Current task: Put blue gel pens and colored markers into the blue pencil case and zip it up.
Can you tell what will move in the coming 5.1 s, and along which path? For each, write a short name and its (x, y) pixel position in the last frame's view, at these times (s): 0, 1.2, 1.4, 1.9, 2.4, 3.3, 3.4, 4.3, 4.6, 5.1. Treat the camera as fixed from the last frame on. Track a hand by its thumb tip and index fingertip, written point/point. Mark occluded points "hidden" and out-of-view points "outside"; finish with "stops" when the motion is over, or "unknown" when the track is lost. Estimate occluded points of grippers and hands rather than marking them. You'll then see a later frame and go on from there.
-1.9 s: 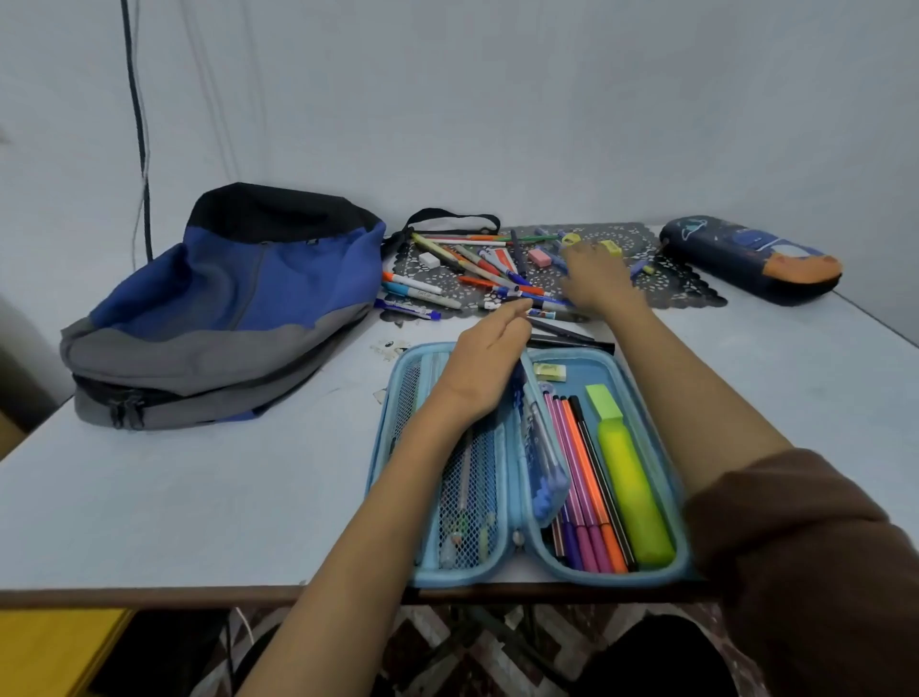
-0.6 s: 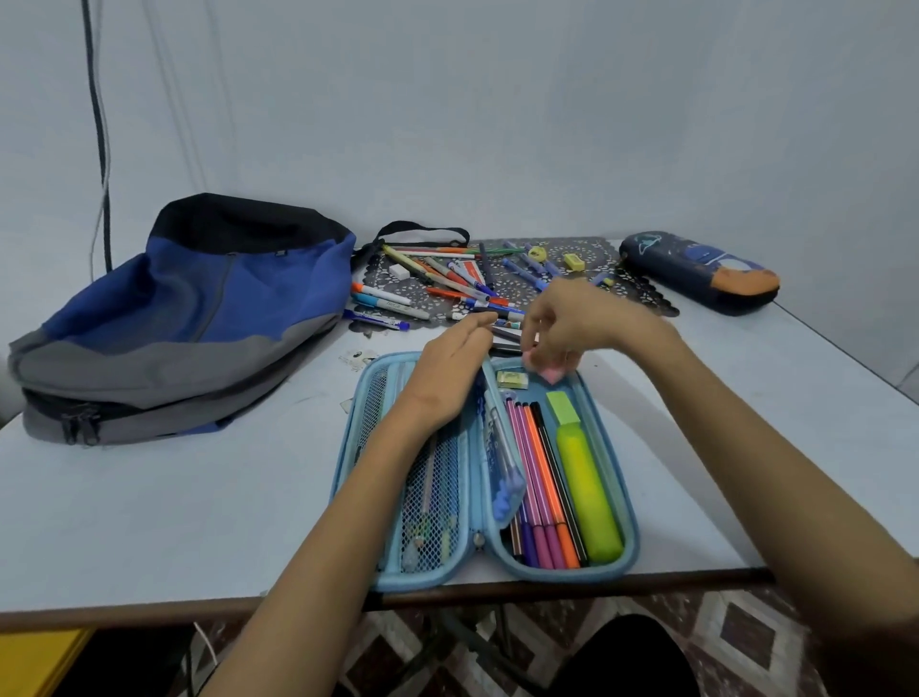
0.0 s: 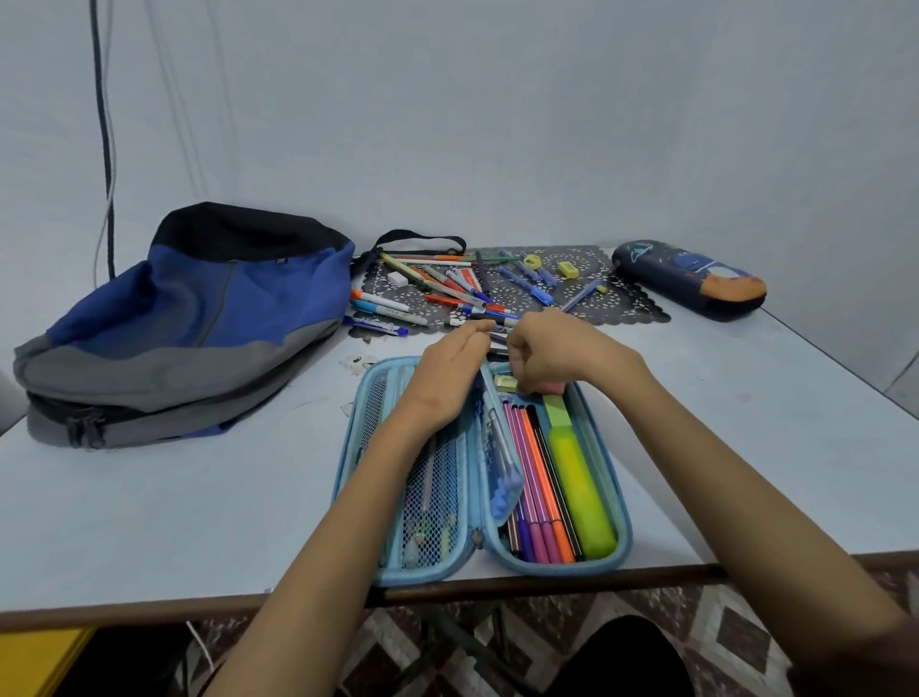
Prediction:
blue space-print pencil case: (480, 467) (480, 467) (479, 467) (480, 471) (467, 465) (452, 385) (453, 393) stops
pink eraser: (550, 387) (531, 415) stops
left hand: (478, 335)/(497, 320) (499, 319)/(515, 332) (514, 336)/(513, 357) (482, 333)/(486, 315) (370, 391)/(365, 408) (506, 336)/(507, 327) (498, 381)/(511, 369) (356, 381)/(382, 366) (356, 383)/(380, 363) (366, 386)/(378, 366)
right hand: (522, 383)/(519, 376) (523, 342)/(530, 357) (530, 331)/(535, 358) (524, 376)/(529, 362) (538, 361)/(530, 367) (553, 386)/(574, 400) (559, 388)/(571, 401) (406, 351)/(407, 344) (397, 373)/(408, 343) (397, 384)/(409, 344)

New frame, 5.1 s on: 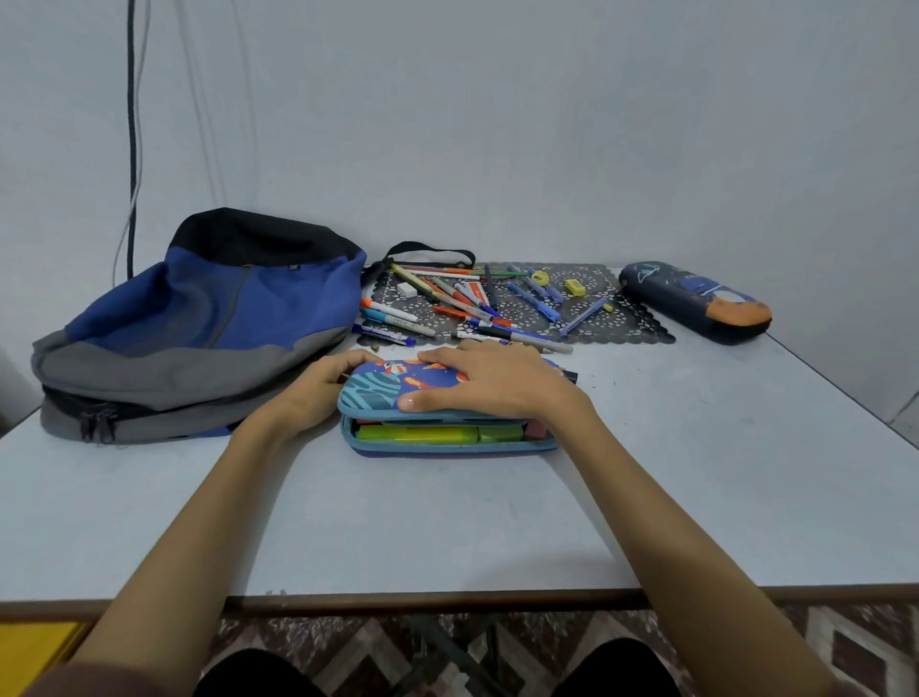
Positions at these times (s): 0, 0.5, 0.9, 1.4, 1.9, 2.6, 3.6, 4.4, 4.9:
left hand: (372, 394)/(385, 375) (375, 397)/(388, 375) (374, 385)/(385, 372) (361, 377)/(372, 371) (333, 378)/(346, 378) (331, 431)/(345, 425) (394, 450)/(391, 444) (433, 353)/(433, 356) (434, 351)/(436, 354)
right hand: (405, 393)/(417, 354) (404, 396)/(417, 356) (407, 398)/(417, 355) (407, 398)/(416, 354) (406, 395)/(414, 354) (406, 390)/(415, 352) (425, 417)/(416, 400) (410, 431)/(424, 441) (441, 435)/(459, 453)

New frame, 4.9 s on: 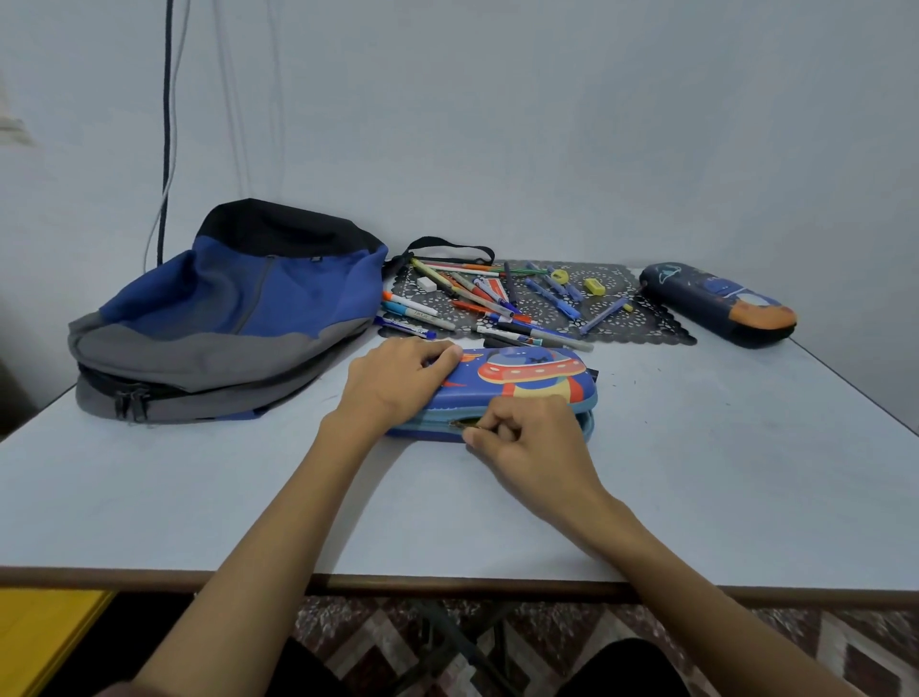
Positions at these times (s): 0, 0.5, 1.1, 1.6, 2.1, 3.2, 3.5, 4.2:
blue space-print pencil case: (484, 392) (483, 393) (482, 392) (480, 393) (481, 393) (479, 411) (501, 429) (529, 433)
left hand: (458, 343)/(457, 347) (455, 342)/(457, 344) (456, 343)/(457, 346) (454, 344)/(458, 345) (455, 345)/(457, 345) (466, 361)/(428, 383) (500, 389)/(452, 403) (485, 355)/(517, 373)
right hand: (463, 426)/(482, 444) (527, 435)/(542, 451) (607, 417)/(623, 427) (586, 368)/(599, 378) (574, 360)/(559, 363) (567, 348)/(567, 359) (561, 332)/(549, 357) (551, 346)/(513, 361)

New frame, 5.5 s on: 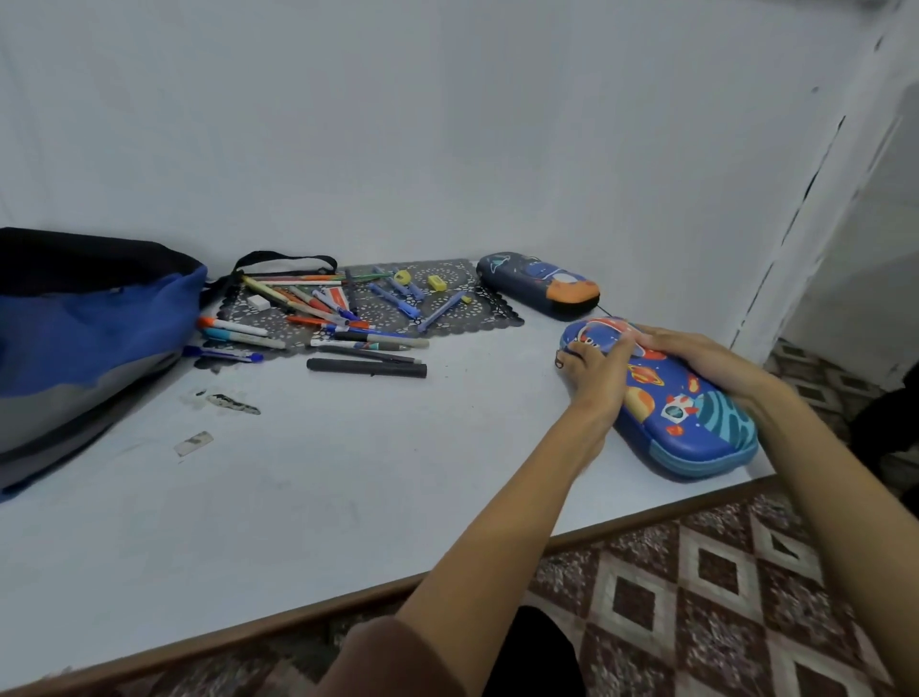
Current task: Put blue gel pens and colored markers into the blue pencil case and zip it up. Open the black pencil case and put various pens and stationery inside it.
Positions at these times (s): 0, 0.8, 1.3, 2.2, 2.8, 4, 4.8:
blue space-print pencil case: (661, 398) (625, 385) stops
black dinosaur-print pencil case: (538, 285) (538, 285) (538, 285) (532, 287) (460, 290) (312, 414) (315, 414)
left hand: (637, 328)/(571, 342) (515, 318)/(497, 317) (415, 266)/(417, 278) (531, 285)/(522, 291) (419, 268)/(421, 277) (288, 375)/(294, 373) (353, 367)/(349, 368)
right hand: (634, 335)/(622, 343) (604, 324)/(596, 303) (508, 282)/(509, 263) (543, 274)/(564, 286) (522, 262)/(535, 282) (392, 360)/(384, 359) (421, 372)/(418, 372)

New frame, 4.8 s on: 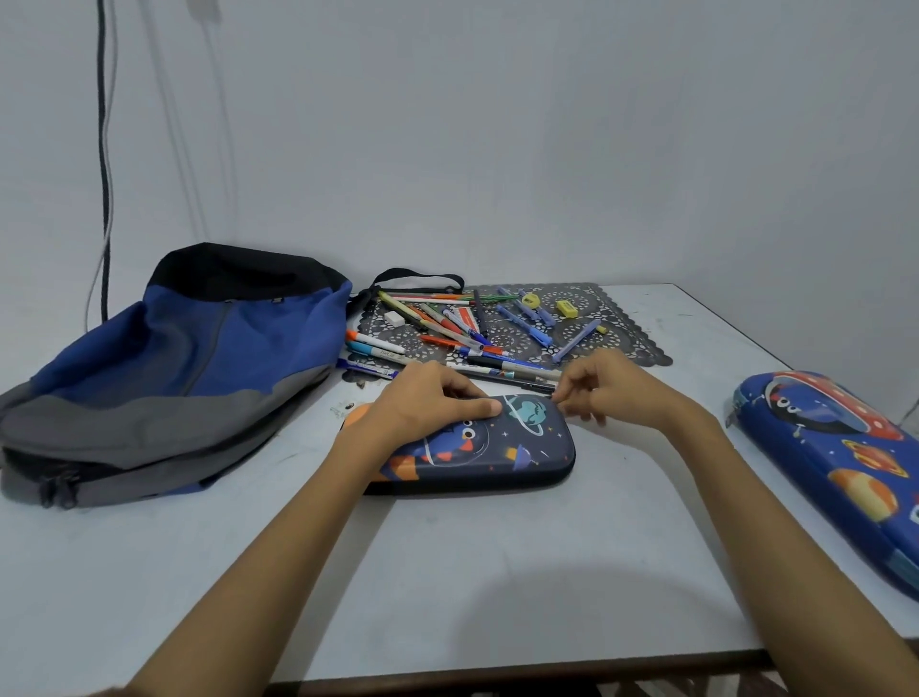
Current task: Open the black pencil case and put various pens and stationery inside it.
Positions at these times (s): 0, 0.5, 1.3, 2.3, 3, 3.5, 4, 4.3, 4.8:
left hand: (499, 401)/(491, 399) (500, 401)/(492, 400) (495, 393)/(492, 374) (466, 476)/(432, 483) (335, 466)/(315, 474) (343, 398)/(341, 395) (374, 380)/(377, 380) (374, 375)/(391, 362) (444, 488)/(475, 389)
right hand: (563, 411)/(560, 411) (572, 506)/(576, 511) (530, 426)/(517, 401) (530, 425)/(515, 398) (533, 425)/(518, 399) (534, 425)/(517, 399) (533, 427)/(518, 400) (532, 426)/(517, 399) (531, 423)/(514, 391)

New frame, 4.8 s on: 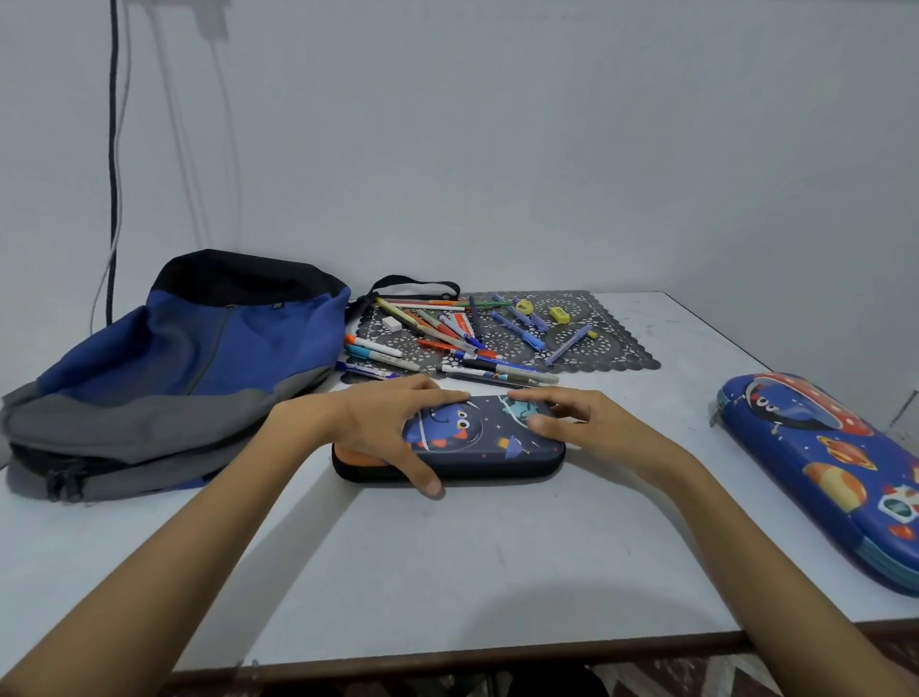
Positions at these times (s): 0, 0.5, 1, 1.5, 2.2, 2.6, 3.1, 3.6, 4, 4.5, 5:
black dinosaur-print pencil case: (448, 438) (443, 429) (424, 468) (453, 485) (452, 487) stops
left hand: (439, 482)/(469, 389) (447, 380)/(434, 379) (377, 404)/(383, 410) (388, 441)/(374, 408) (384, 417)/(371, 387) (390, 413)/(368, 396) (394, 398)/(366, 397) (382, 394)/(368, 394) (381, 396)/(369, 389) (383, 406)/(374, 408) (377, 413)/(373, 420)
right hand: (523, 420)/(506, 390) (534, 440)/(532, 379) (525, 417)/(516, 402) (521, 381)/(508, 382) (512, 379)/(505, 374) (543, 380)/(543, 373) (553, 365)/(549, 367) (561, 367)/(549, 366) (558, 363)/(551, 366) (549, 362)/(536, 363) (540, 362)/(529, 357)

